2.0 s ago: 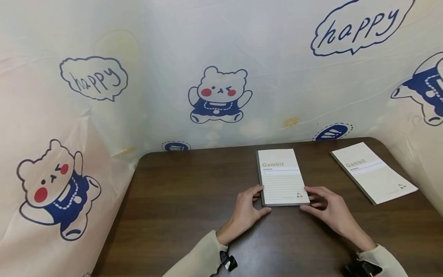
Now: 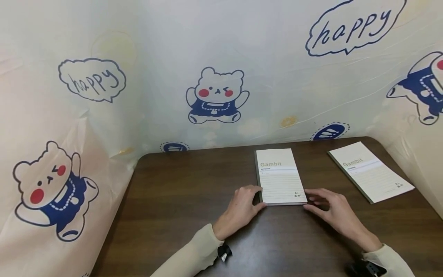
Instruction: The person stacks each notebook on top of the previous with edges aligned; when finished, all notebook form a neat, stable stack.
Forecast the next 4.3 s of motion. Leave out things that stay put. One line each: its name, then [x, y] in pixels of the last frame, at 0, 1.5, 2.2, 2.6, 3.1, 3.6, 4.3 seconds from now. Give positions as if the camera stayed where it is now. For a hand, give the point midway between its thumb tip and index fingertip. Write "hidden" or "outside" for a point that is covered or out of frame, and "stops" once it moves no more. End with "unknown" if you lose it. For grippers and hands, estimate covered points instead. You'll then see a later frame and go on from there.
cream Gambit notebook: [369, 171] [369, 171] [369, 169] [367, 169] [356, 175] [348, 182] [345, 192]
left hand: [259, 197] [336, 208] [365, 207] [361, 210] [346, 216] [336, 228] [333, 242]
right hand: [299, 200] [387, 192] [386, 195] [382, 198] [371, 208] [362, 219] [359, 230]

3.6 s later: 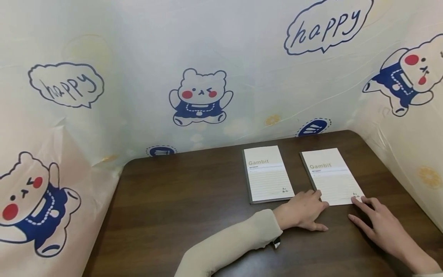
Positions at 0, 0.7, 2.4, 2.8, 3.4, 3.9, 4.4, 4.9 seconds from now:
cream Gambit notebook: [331, 175] [328, 185] [340, 195] [333, 187] [295, 174] [273, 170] [266, 171] [265, 172]
left hand: [322, 220] [320, 234] [316, 206] [306, 198] [270, 188] [250, 186] [244, 186] [242, 186]
right hand: [346, 210] [343, 220] [363, 220] [355, 212] [313, 196] [290, 189] [282, 187] [281, 189]

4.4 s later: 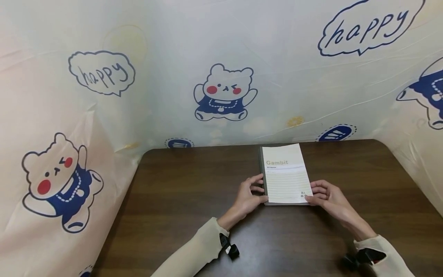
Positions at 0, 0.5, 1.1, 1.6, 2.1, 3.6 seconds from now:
left hand: [261, 186] [259, 187] [259, 187] [264, 194] [264, 195] unknown

